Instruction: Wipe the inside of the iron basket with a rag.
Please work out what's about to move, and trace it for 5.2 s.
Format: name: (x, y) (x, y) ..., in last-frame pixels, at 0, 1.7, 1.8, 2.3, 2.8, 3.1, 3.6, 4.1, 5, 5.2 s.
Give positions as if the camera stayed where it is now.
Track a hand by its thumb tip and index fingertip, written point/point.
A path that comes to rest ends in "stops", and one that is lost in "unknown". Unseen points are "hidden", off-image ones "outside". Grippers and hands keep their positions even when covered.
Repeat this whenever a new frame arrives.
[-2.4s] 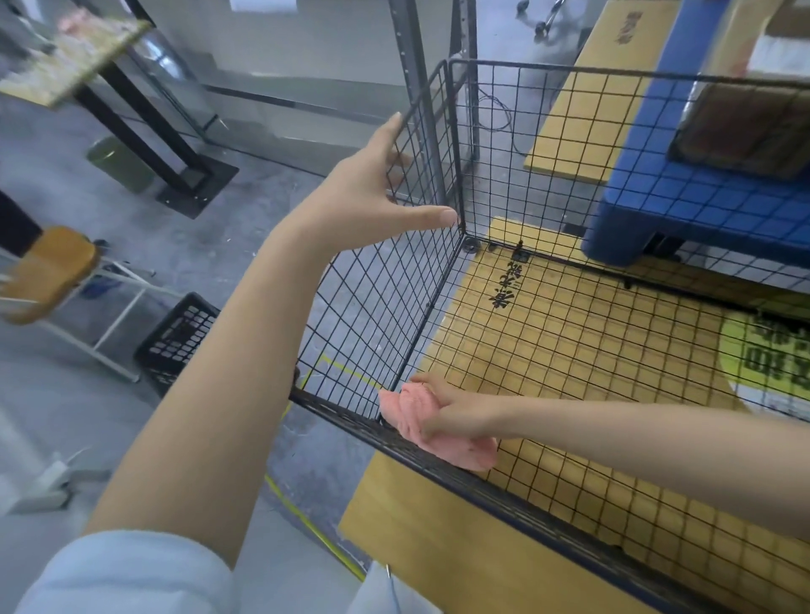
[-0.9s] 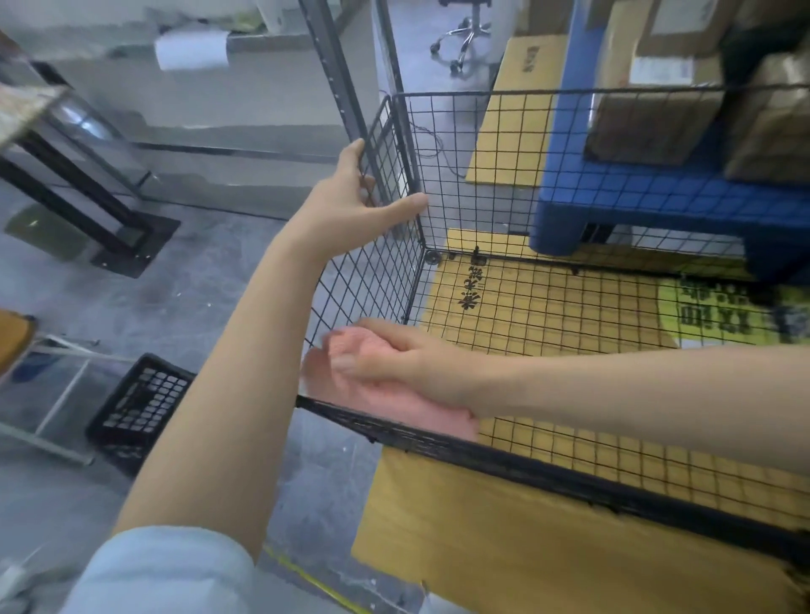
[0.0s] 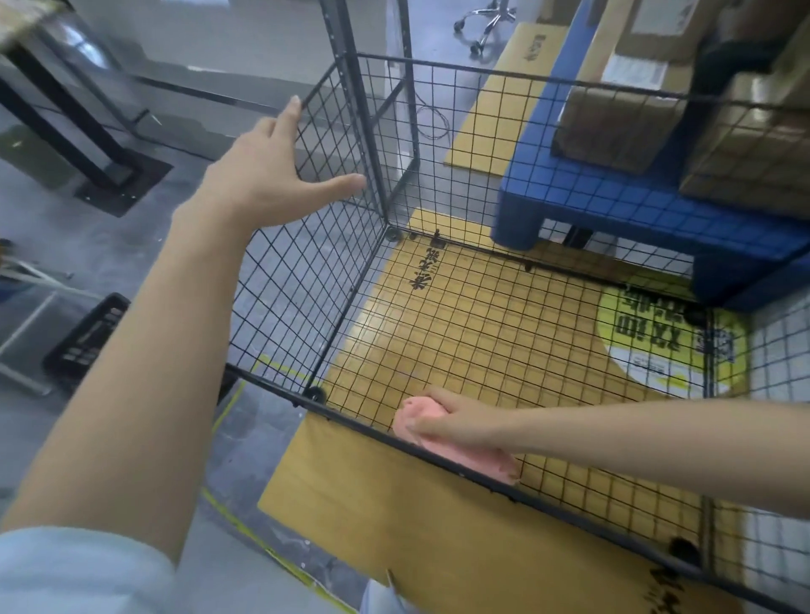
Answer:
pink rag: (449, 439) hidden hidden hidden (545, 468) (610, 430) (586, 483) (586, 498) (675, 466) (683, 490)
black wire basket: (532, 329) (500, 323) stops
left hand: (365, 178)/(300, 93) (619, 289)/(622, 214) (617, 301)/(626, 218) unknown

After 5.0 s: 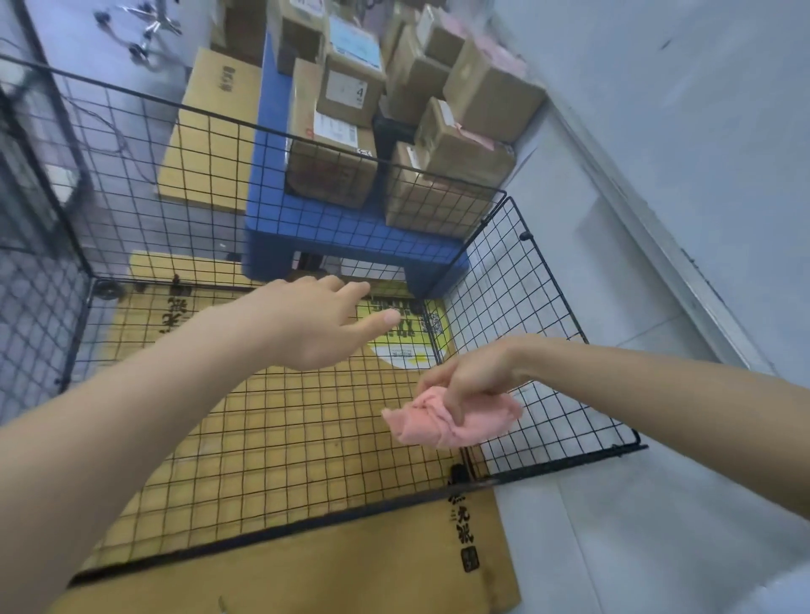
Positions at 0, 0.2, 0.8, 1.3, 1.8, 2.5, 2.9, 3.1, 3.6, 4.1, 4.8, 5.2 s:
pink rag: (451, 420) (452, 432) (476, 458) (455, 416) (436, 378) (440, 386) (438, 388) (433, 387) (422, 365) (417, 351) (396, 338) (253, 330)
left hand: (402, 317)/(373, 279) (392, 309)/(363, 276) (388, 323)/(361, 297) (407, 333)/(379, 302) (367, 310)/(359, 247) (201, 194)/(213, 112) (213, 180)/(223, 93) (202, 181)/(220, 95) (215, 181)/(233, 99) (228, 180)/(247, 103) (236, 179)/(248, 104) (235, 182)/(245, 104)
right hand: (458, 423)/(416, 414) (452, 439)/(420, 425) (483, 461)/(447, 465) unknown

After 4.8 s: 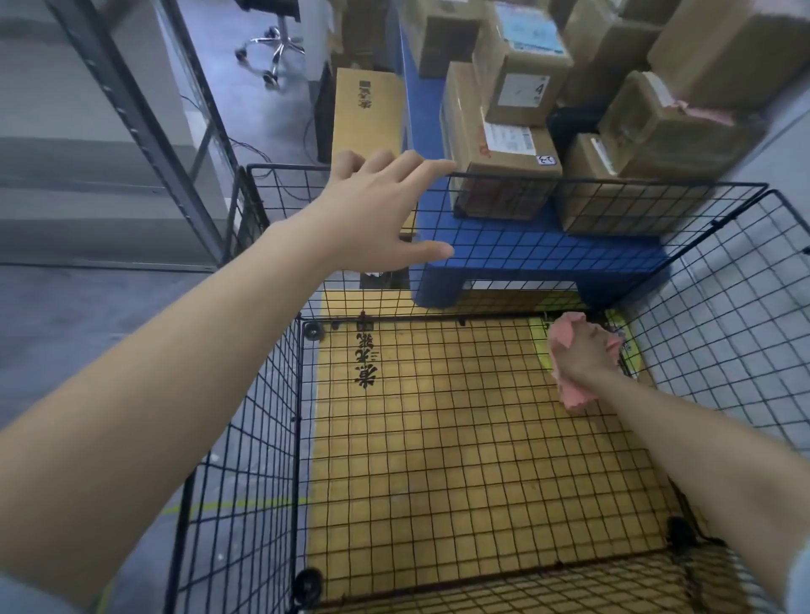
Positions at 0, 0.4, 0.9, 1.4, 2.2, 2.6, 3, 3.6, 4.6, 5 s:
pink rag: (578, 361) (435, 362) (339, 371) (426, 336) (595, 413) (438, 429) (347, 449) (508, 390) (548, 496) (417, 521)
black wire basket: (481, 411) (486, 412) (484, 408) (481, 421) (482, 421) (487, 425) (488, 425) (480, 426) (487, 424) (488, 428)
right hand: (555, 341)/(574, 325) (412, 332)/(421, 316) (308, 358)/(315, 327) (409, 313)/(415, 288) (567, 403)/(573, 357) (415, 426)/(411, 369) (328, 460)/(322, 416) (486, 373)/(490, 340) (524, 493)/(517, 451) (395, 537)/(387, 493)

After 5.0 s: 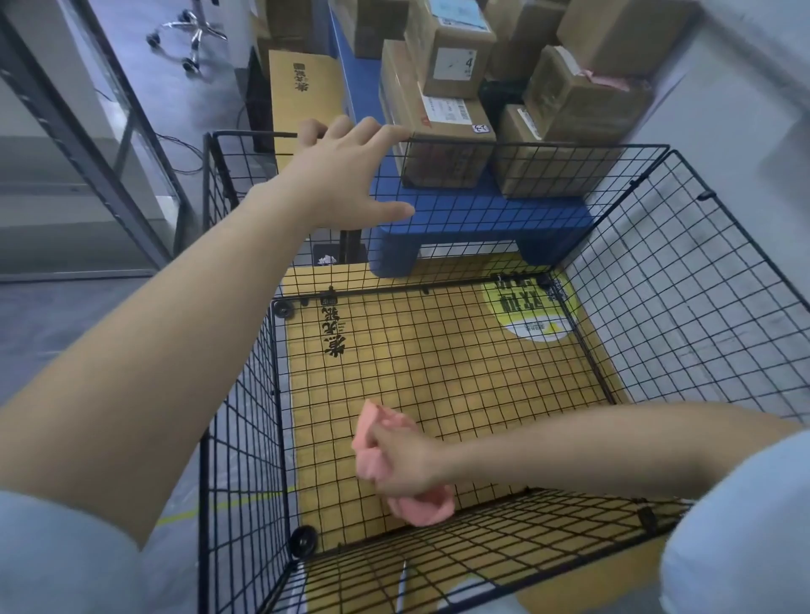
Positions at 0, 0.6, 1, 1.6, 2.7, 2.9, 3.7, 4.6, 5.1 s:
pink rag: (399, 466) (346, 466) (383, 429) (389, 393) (640, 204) (683, 190) (662, 198) (700, 235) (779, 333)
black wire basket: (453, 373) (448, 379) (454, 380) (477, 351) (589, 281) (626, 269) (608, 305) (592, 297) (596, 311)
left hand: (414, 201)/(408, 120) (415, 201)/(409, 119) (415, 194)/(413, 116) (419, 199)/(414, 112) (558, 194)/(613, 119) (622, 180)/(674, 108) (609, 211)/(669, 129) (608, 214)/(674, 131) (728, 267)/(790, 229)
right hand: (380, 481)/(368, 447) (313, 457)/(309, 424) (348, 415)/(349, 373) (357, 368)/(369, 328) (659, 173)/(702, 152) (714, 170)/(760, 145) (671, 162)/(701, 147) (741, 212)/(743, 215) outside

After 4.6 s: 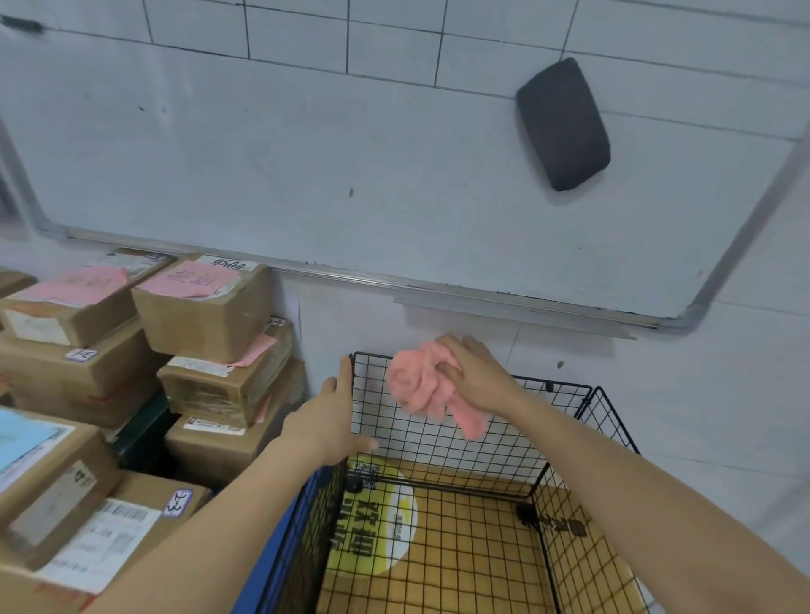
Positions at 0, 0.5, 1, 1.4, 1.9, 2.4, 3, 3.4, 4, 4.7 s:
pink rag: (433, 387) (523, 401) (606, 439) (591, 443) (624, 512) (648, 564) (689, 582) (709, 581) (689, 554) (648, 505)
black wire basket: (449, 506) (455, 504) (470, 502) (474, 498) (479, 529) (491, 549) (502, 581) outside outside (585, 597)
left hand: (382, 440)/(347, 348) (476, 400)/(461, 346) (504, 403)/(492, 352) (515, 407)/(512, 358) (513, 413)/(512, 359) (540, 423)/(545, 373) (521, 432)/(519, 367) (523, 451)/(503, 378) (539, 441)/(532, 376) (595, 423)/(584, 418)
right hand: (436, 361)/(433, 355) (530, 381)/(519, 357) (619, 404)/(605, 379) (589, 410)/(594, 383) (629, 476)/(645, 442) (645, 532)/(669, 486) (712, 552)/(701, 515) (717, 538)/(695, 511) (693, 511)/(665, 486) (645, 467)/(622, 442)

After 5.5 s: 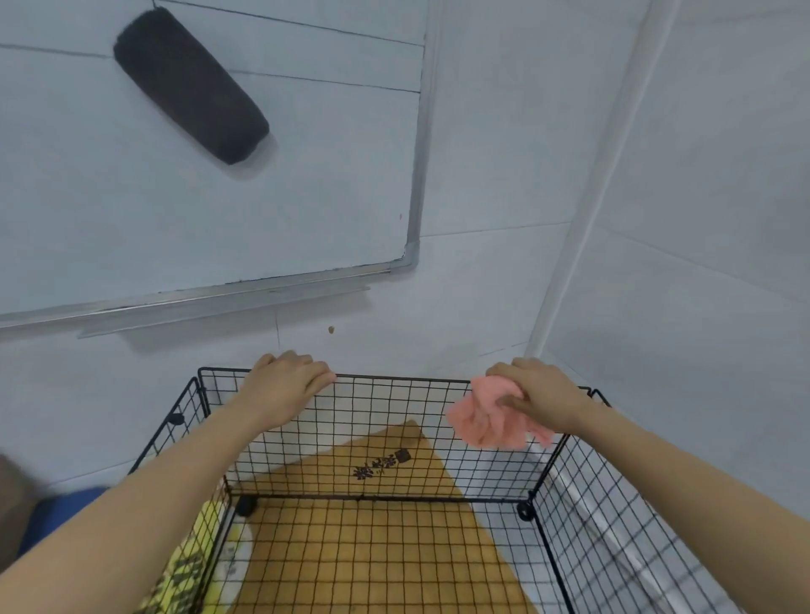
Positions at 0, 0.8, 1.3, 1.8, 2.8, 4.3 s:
pink rag: (494, 415) (555, 412) (554, 391) (513, 399) (623, 469) (508, 408)
black wire basket: (386, 519) (423, 499) (429, 504) (426, 496) (455, 508) (393, 498)
left hand: (336, 375)/(333, 375) (441, 390)/(448, 360) (444, 394)/(450, 360) (445, 400)/(450, 360) (519, 408)/(539, 368) (421, 389)/(428, 344)
right hand: (492, 397)/(483, 379) (572, 390)/(559, 371) (571, 376)/(559, 346) (524, 372)/(493, 346) (610, 427)/(629, 412) (502, 371)/(508, 372)

